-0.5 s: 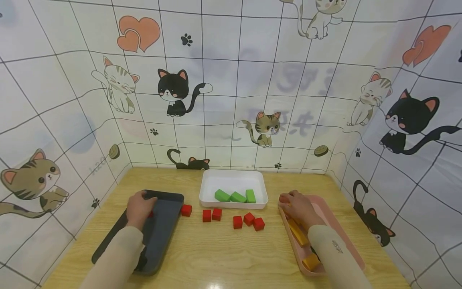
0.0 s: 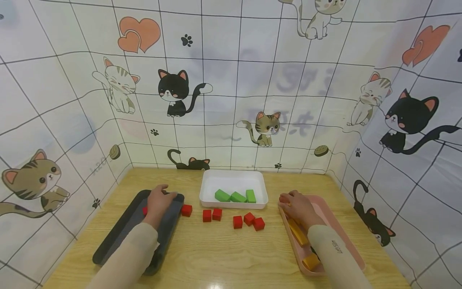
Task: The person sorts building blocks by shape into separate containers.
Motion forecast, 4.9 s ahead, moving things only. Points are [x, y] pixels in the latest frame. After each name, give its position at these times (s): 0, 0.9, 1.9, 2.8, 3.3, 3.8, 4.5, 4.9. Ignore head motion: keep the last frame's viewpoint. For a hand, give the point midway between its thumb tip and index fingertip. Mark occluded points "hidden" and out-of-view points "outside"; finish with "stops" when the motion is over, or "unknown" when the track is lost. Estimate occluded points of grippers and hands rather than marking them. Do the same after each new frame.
red cube block: [207, 215] [207, 215] [207, 215] [207, 216] [209, 214] [208, 208] [196, 194] [186, 190]
left hand: [174, 190] [207, 204] [209, 213] [210, 218] [212, 216] [211, 209] [198, 195] [187, 191]

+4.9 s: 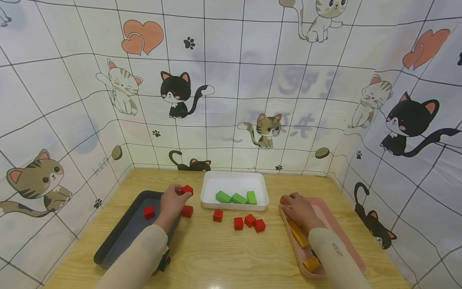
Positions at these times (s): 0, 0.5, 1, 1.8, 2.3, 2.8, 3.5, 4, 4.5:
red cube block: [187, 191] [171, 190] [163, 196] hidden hidden [158, 210] stops
left hand: [188, 191] [172, 190] [164, 196] [166, 198] [177, 194] [189, 193] [204, 199] [214, 206] [220, 211]

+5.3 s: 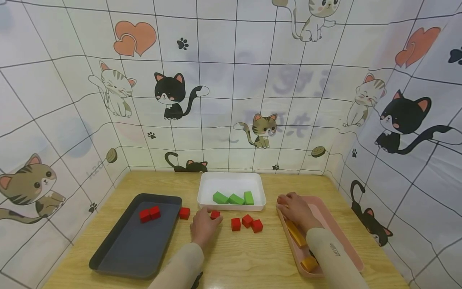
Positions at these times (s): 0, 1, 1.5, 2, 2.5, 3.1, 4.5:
red cube block: [215, 216] [214, 216] [213, 213] [211, 205] [202, 197] [170, 190] [169, 210]
left hand: [220, 215] [216, 217] [216, 213] [213, 206] [203, 197] [170, 189] [167, 196]

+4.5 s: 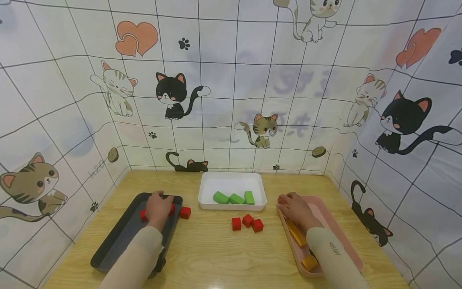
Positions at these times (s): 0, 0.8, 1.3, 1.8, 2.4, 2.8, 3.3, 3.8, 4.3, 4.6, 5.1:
red cube block: [236, 224] [236, 224] [236, 224] [236, 224] [236, 224] [237, 224] [236, 224] [234, 216] [213, 200] [202, 196] [186, 195]
left hand: [168, 195] [190, 193] [205, 197] [229, 212] [240, 221] [239, 223] [239, 225] [238, 217] [215, 201] [205, 197] [187, 195]

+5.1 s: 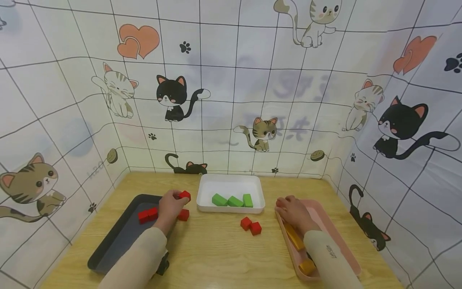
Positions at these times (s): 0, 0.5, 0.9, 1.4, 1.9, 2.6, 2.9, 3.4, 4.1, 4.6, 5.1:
red cube block: [185, 197] [164, 199] [158, 207] [159, 219] stops
left hand: [185, 197] [165, 200] [158, 209] [160, 209] [169, 202] [190, 198] [203, 200] [217, 204] [235, 213] [246, 219] [250, 221]

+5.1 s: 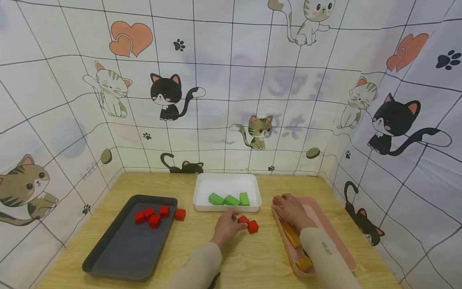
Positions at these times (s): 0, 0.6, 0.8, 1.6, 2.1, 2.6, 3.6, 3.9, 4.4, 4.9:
red cube block: [243, 221] [243, 221] [242, 220] [236, 215] [229, 211] [220, 204] [187, 194] [170, 191] [149, 202] [142, 214]
left hand: [247, 219] [246, 224] [246, 224] [240, 216] [233, 211] [223, 204] [189, 193] [171, 191] [149, 202] [142, 213]

